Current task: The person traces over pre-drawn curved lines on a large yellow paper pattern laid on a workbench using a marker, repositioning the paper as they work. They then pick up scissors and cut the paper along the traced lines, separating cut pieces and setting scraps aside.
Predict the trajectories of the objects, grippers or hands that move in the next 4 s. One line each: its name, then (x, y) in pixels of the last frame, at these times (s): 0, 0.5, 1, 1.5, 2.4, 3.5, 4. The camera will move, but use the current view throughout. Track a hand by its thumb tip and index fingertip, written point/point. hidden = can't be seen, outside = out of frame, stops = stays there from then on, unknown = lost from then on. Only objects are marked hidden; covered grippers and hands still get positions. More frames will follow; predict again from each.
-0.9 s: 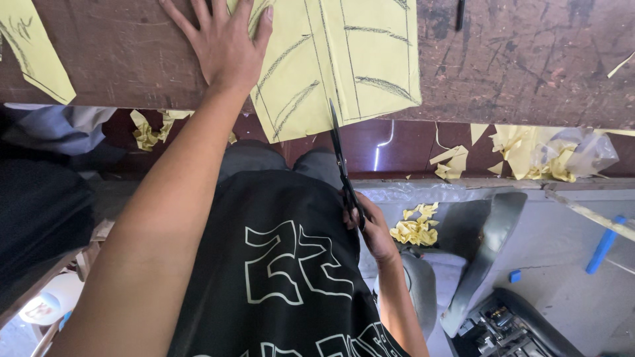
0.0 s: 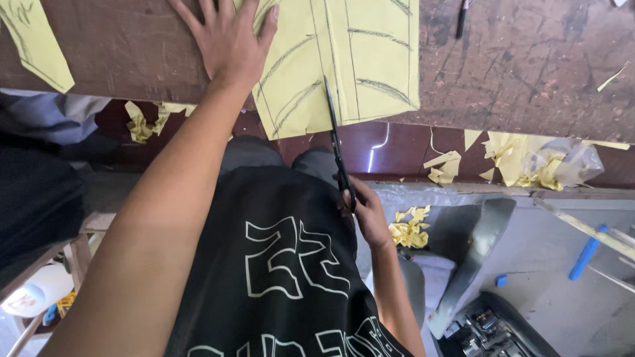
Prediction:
black scissors: (336, 149) (336, 140) (334, 120) (332, 106) (322, 61) outside (312, 16)
large yellow paper pattern: (332, 58) (331, 48) (329, 47) (329, 35) (325, 8) outside outside
left hand: (270, 10)/outside (274, 8)/outside (275, 10)/outside (275, 11)/outside (271, 8)/outside (272, 18)/outside outside
right hand: (344, 192)/(336, 180) (341, 178)/(332, 168) (338, 160)/(331, 150) (335, 145)/(329, 139) (327, 105)/(320, 109) (317, 44)/(309, 55) (316, 60)/(311, 57)

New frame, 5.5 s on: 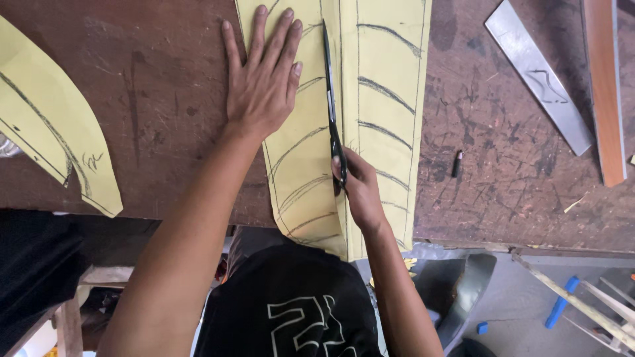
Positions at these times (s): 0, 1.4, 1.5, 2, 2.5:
black scissors: (332, 117) (327, 56) (325, 47) (325, 23) (400, 170)
large yellow paper pattern: (342, 114) (338, 91) (338, 90) (337, 93) (372, 116)
left hand: (300, 64)/(298, 21) (296, 65)/(293, 21) (296, 66)/(292, 22) (296, 64)/(291, 22) (279, 59)/(280, 23)
right hand: (335, 159)/(326, 158) (329, 99)/(319, 102) (328, 92)/(318, 99) (328, 70)/(317, 74) (389, 208)/(381, 192)

